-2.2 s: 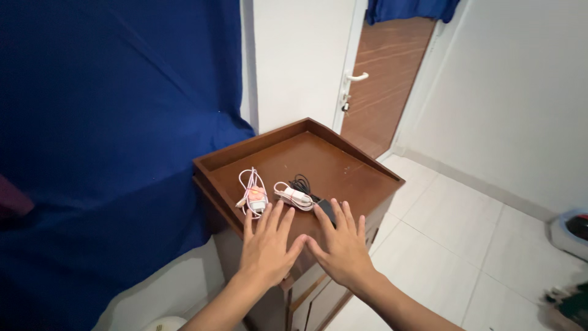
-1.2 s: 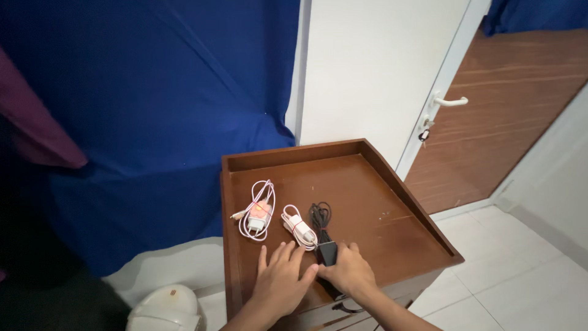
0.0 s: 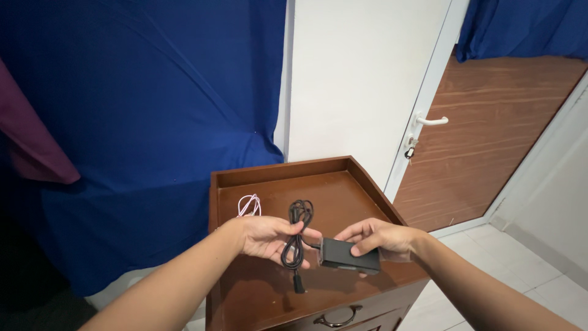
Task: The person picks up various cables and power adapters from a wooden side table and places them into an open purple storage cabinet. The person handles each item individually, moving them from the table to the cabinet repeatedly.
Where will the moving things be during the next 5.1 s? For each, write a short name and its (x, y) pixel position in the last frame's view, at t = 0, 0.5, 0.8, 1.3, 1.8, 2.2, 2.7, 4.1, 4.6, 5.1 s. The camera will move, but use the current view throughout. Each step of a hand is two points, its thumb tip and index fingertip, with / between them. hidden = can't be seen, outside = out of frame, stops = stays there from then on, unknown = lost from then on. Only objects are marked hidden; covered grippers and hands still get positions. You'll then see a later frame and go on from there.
black power adapter with bundled cable: (333, 252) (316, 230) (301, 233) (240, 248) (195, 276) (167, 321) outside hidden hidden hidden
left hand: (302, 222)/(318, 239) (283, 203)/(304, 220) (262, 189)/(295, 217) (228, 190)/(264, 230) (210, 204)/(240, 247) (189, 221)/(225, 267) outside unknown
right hand: (352, 251)/(333, 244) (361, 220)/(335, 221) (351, 222)/(327, 224) (319, 229)/(293, 234) (292, 257)/(271, 255) (284, 278)/(261, 274) outside unknown

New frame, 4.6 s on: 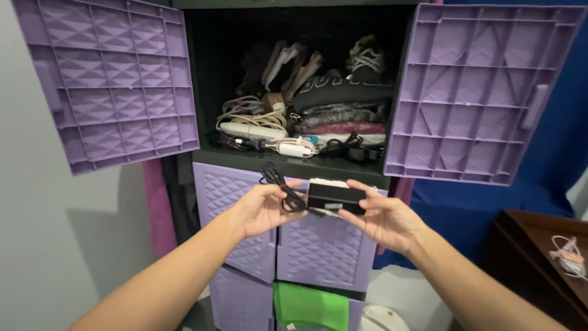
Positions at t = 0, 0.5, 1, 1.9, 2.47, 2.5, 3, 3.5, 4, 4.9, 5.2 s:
black power adapter with bundled cable: (322, 195) (327, 157) (330, 146) (315, 145) (310, 148) (311, 147) (332, 151) (339, 153) stops
left hand: (282, 195)/(300, 183) (298, 157)/(305, 156) (317, 139)/(315, 139) (344, 119)/(354, 116) (330, 137)/(339, 128) (328, 133)/(337, 124) (320, 140)/(323, 143) (324, 150)/(322, 142) (328, 151)/(332, 150) (308, 167)/(321, 149) (314, 174)/(323, 153)
right hand: (361, 205)/(347, 184) (357, 151)/(354, 151) (354, 153)/(353, 147) (307, 155)/(315, 159) (312, 154)/(319, 154) (312, 155)/(322, 153) (354, 157)/(354, 150) (367, 163)/(361, 152) (358, 163)/(356, 150) (344, 178)/(357, 165) (337, 180)/(360, 168)

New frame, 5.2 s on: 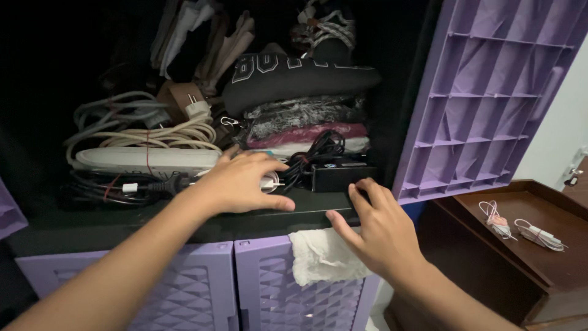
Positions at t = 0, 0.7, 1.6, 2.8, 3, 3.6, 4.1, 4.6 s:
left hand: (284, 206)/(283, 167) (249, 192)/(253, 154) (138, 226)/(139, 187) (315, 290)/(306, 227) (391, 302)/(372, 232) outside/(561, 290) outside (574, 278)/(553, 232)
right hand: (332, 215)/(356, 187) (315, 194)/(311, 157) (268, 241)/(255, 190) (366, 291)/(383, 227) (418, 311)/(438, 244) outside outside outside

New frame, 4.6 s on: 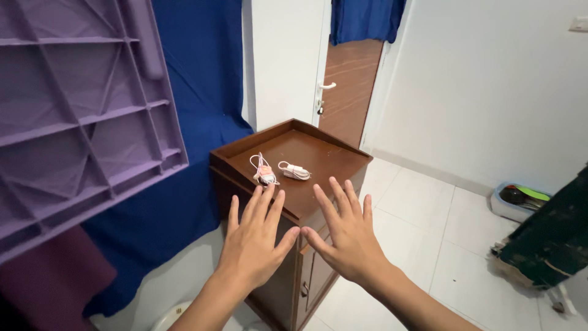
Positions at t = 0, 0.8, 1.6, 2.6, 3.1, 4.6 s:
white charger with bundled cable: (295, 171) (295, 171) (280, 184) (269, 181) (255, 206) outside
left hand: (295, 230)/(277, 190) (291, 202)/(274, 186) (287, 197)/(269, 196) (249, 173)/(257, 176) (226, 203)/(237, 203) outside
right hand: (305, 232)/(317, 187) (299, 205)/(300, 176) (288, 193)/(288, 186) (285, 178)/(275, 184) (286, 200)/(271, 204) outside

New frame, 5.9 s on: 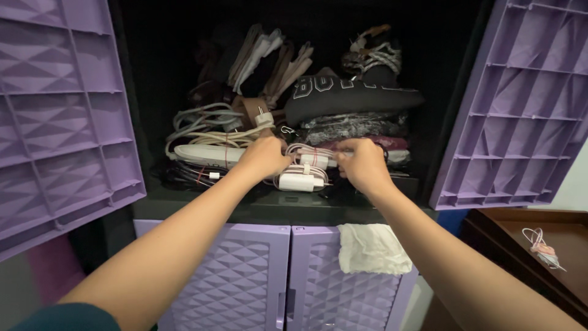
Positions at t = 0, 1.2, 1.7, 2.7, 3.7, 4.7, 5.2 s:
pink flower charger with cable: (544, 251) (544, 251) (544, 251) (544, 251) (544, 251) (544, 251) (509, 245)
left hand: (289, 158)/(285, 150) (306, 187)/(297, 178) (341, 198)/(330, 195) (563, 304)/(536, 261) outside (540, 272)/(509, 243) (518, 265)/(484, 245)
right hand: (338, 156)/(338, 151) (362, 186)/(362, 175) (371, 211)/(380, 193) outside outside (559, 286)/(570, 270) (583, 282)/(577, 266)

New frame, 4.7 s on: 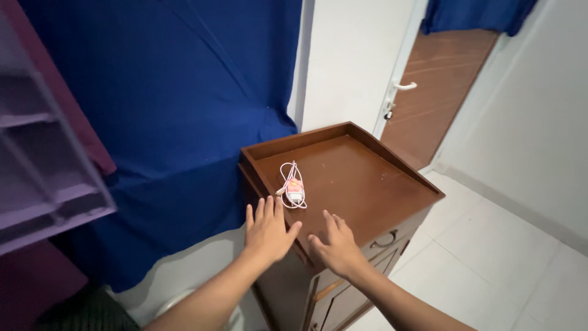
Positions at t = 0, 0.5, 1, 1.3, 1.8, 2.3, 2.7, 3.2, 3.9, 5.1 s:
pink flower charger with cable: (293, 188) (288, 191) (332, 201) (333, 194) (315, 207) (300, 241) (280, 311) outside hidden outside
left hand: (298, 225)/(275, 196) (297, 209)/(270, 194) (323, 202)/(321, 195) (315, 190)/(317, 190) (285, 194)/(300, 197) (259, 221)/(283, 226) (217, 281)/(255, 280) outside unknown
right hand: (311, 237)/(328, 210) (334, 224)/(337, 202) (354, 181)/(342, 192) (358, 183)/(345, 187) (354, 199)/(344, 203) (354, 231)/(335, 234) (354, 293)/(326, 290) outside unknown

